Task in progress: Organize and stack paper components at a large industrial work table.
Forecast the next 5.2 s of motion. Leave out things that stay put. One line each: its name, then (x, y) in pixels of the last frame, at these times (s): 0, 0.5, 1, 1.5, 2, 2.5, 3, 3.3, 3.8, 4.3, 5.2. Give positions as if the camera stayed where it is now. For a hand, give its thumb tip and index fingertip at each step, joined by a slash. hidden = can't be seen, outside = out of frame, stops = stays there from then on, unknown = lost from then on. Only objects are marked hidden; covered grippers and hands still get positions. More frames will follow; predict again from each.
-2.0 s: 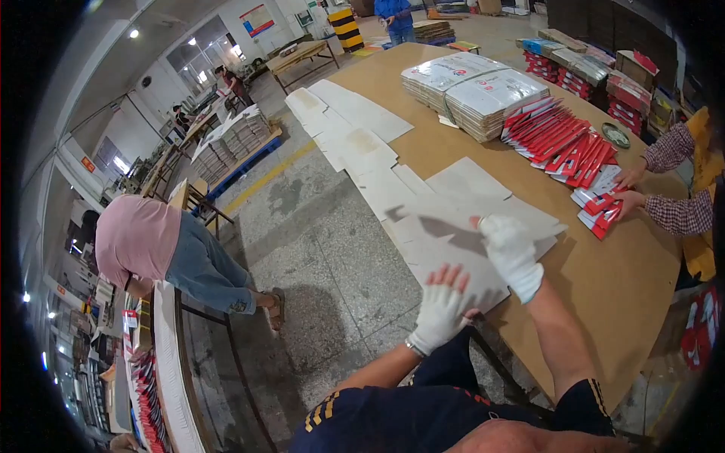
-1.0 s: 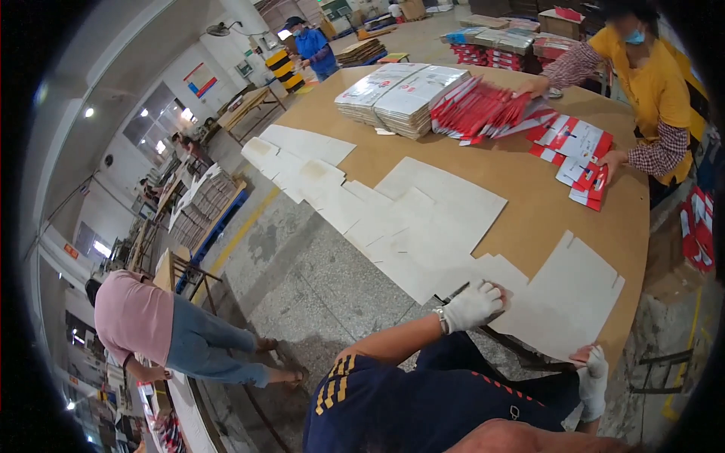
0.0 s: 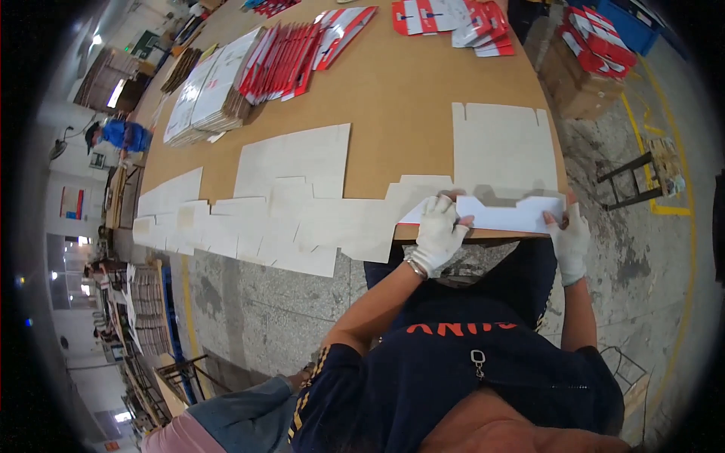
red and white carton blank: (493, 181) (535, 211) (474, 165) (486, 160) (481, 177) (478, 177) (479, 173) (485, 173) stops
left hand: (463, 226)/(463, 207) (509, 261)/(522, 225) (473, 243)/(479, 219) (409, 227)/(410, 222) (418, 253)/(411, 209) (372, 220)/(305, 218) (371, 205)/(348, 196) (389, 206)/(372, 185) (430, 233)/(430, 196) (430, 233)/(430, 198) (441, 186)/(428, 165)
right hand: (549, 222)/(567, 194) (519, 252)/(510, 252) (535, 202)/(527, 180) (550, 189)/(541, 174) (492, 243)/(477, 215) unknown

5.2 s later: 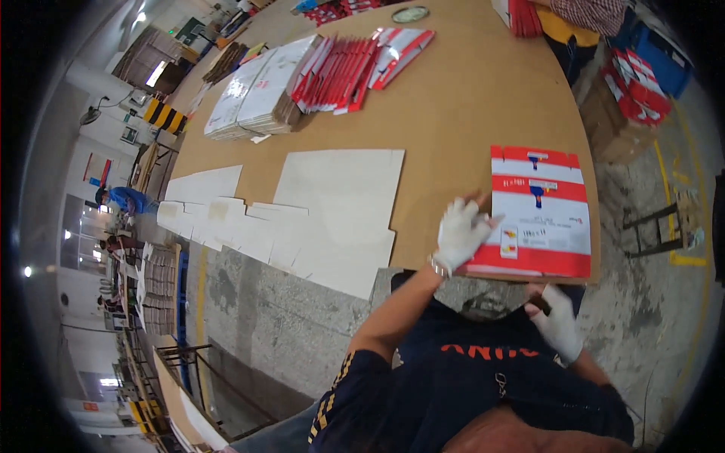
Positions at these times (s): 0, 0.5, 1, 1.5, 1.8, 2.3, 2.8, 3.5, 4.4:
red and white carton blank: (537, 215) (488, 110) (437, 72) stops
red and white carton blank: (334, 215) (334, 215) (340, 204) (322, 191) (331, 192) (301, 191) (289, 132) (449, 162) (545, 230)
left hand: (492, 222)/(483, 199) (409, 290)/(374, 254) (356, 289)/(339, 264) (403, 272)/(362, 252) (393, 271)/(377, 250) (387, 275)/(374, 254) (388, 271)/(378, 251) (402, 274)/(371, 251) (481, 249)/(476, 241)
right hand: (527, 312)/(531, 286) (540, 134)/(536, 125) (400, 134)/(399, 123) (355, 192)/(339, 194) (385, 195)/(368, 194) (395, 189)/(382, 181) (337, 140)/(333, 133) (556, 160)/(538, 141) (595, 301)/(593, 285)

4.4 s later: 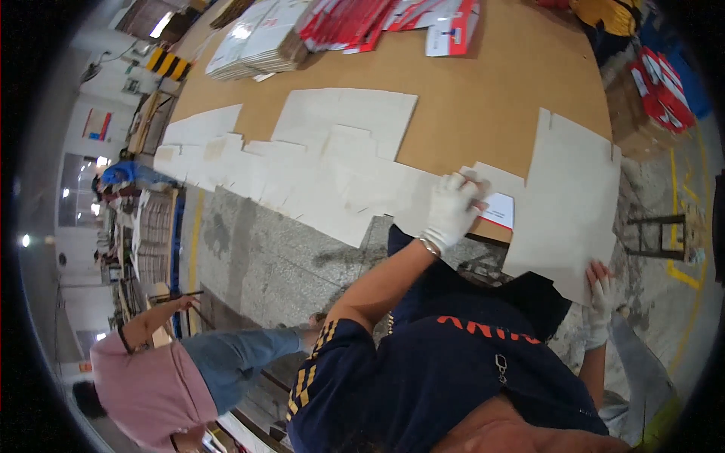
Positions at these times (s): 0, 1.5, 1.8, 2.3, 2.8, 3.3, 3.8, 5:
red and white carton blank: (549, 204) (542, 186) (547, 186) (571, 184) (550, 184) (549, 189) (552, 187) (548, 178)
left hand: (483, 210)/(478, 201) (519, 265)/(527, 236) (474, 238)/(475, 233) (494, 202)/(487, 200) (426, 234)/(440, 200) (445, 196)/(429, 174) (487, 232)/(494, 191) (507, 176)/(496, 158)
right hand: (590, 287)/(591, 270) (586, 240)/(591, 217) (599, 212)/(595, 191) (593, 227)/(599, 202) unknown

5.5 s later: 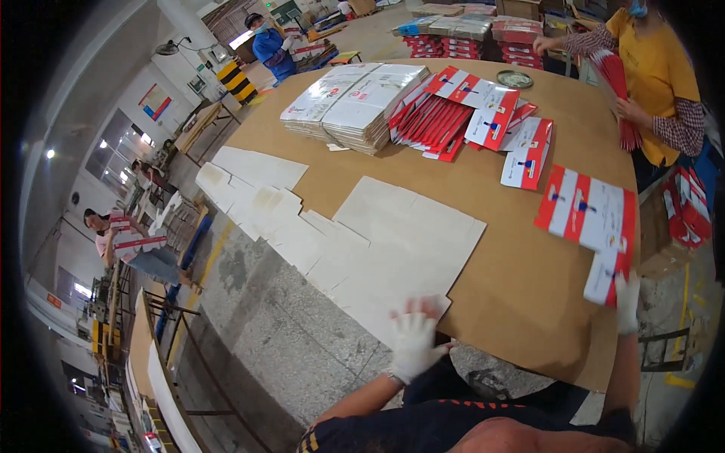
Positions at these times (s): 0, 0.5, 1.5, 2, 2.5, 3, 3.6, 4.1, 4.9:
red and white carton blank: (591, 221) (559, 172) stops
red and white carton blank: (397, 249) (392, 251) (414, 258) (527, 297) (577, 334) (584, 330) (593, 344) (567, 327) (574, 318)
left hand: (449, 350)/(436, 315) (390, 334)/(390, 316) (413, 324)/(405, 299) (415, 335)/(403, 305) (477, 339)/(493, 331) (509, 357)/(520, 350) (544, 384)/(560, 366) (533, 400)/(555, 363) (499, 347)/(505, 314)
right hand: (618, 273)/(617, 268) (469, 260)/(463, 228) (517, 313)/(508, 311) (595, 350)/(593, 346) (585, 393)/(585, 390) (580, 389)/(607, 366) (545, 388)/(546, 380) (585, 365)/(594, 345) (567, 374)/(572, 347)

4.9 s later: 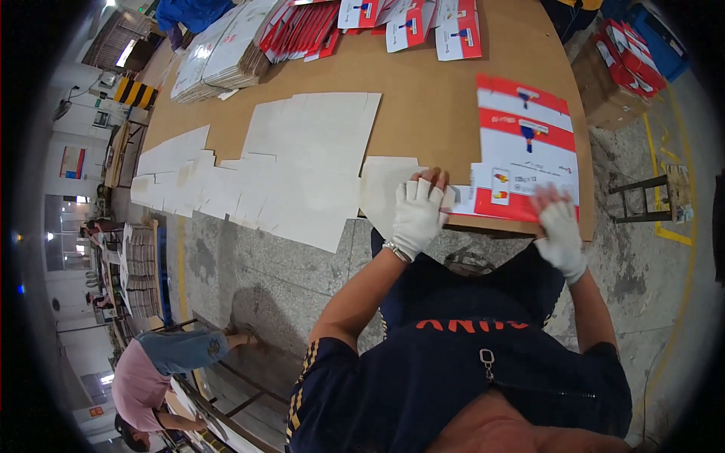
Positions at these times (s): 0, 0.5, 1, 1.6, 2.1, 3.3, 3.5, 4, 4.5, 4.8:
red and white carton blank: (515, 159) (517, 169) (519, 167) (519, 166) (518, 170) (490, 33) (501, 30) stops
red and white carton blank: (306, 159) (306, 159) (306, 159) (306, 159) (306, 159) (294, 162) (285, 151) (288, 154) (478, 171) (523, 186)
left hand: (449, 215)/(440, 178) (398, 218)/(378, 180) (429, 194)/(427, 165) (459, 219)/(468, 183) (464, 217)/(468, 184) (344, 232)/(338, 215) (332, 228)/(323, 207) (360, 228)/(332, 203) (379, 230)/(345, 204) (428, 221)/(438, 206)
right hand: (538, 227)/(532, 196) (504, 243)/(498, 210) (515, 227)/(498, 205) (506, 227)/(491, 209) (509, 243)/(493, 218) (445, 46)/(445, 26) (340, 204)/(314, 199) (392, 144)/(368, 139) (550, 225)/(546, 222) (575, 242)/(572, 235)

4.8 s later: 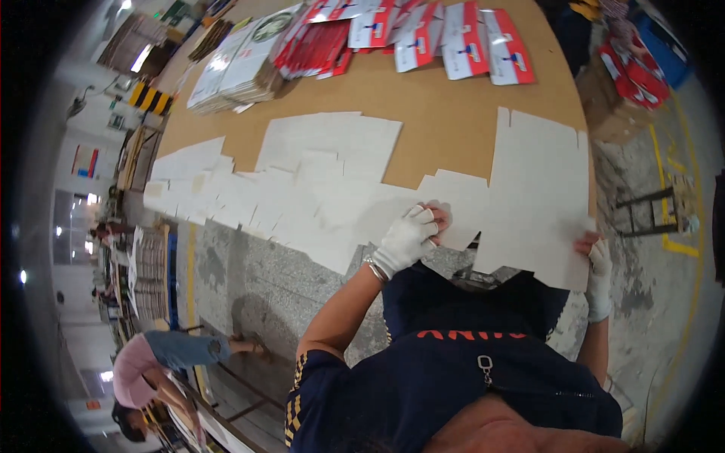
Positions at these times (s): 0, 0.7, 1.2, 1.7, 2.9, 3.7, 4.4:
red and white carton blank: (527, 204) (535, 190) (585, 223) (529, 185) (526, 189) (532, 182) (532, 184)
left hand: (434, 238)/(444, 223) (496, 226)/(493, 212) (537, 278)/(551, 227) (452, 262)/(465, 237) (405, 219)/(359, 198) (462, 240)/(469, 203) (479, 200)/(468, 169)
right hand: (578, 258)/(576, 252) (574, 249)/(602, 233) (557, 261)/(553, 257) (572, 235)/(570, 209) (510, 257)/(504, 229) (512, 250)/(496, 231) (518, 262)/(505, 238)

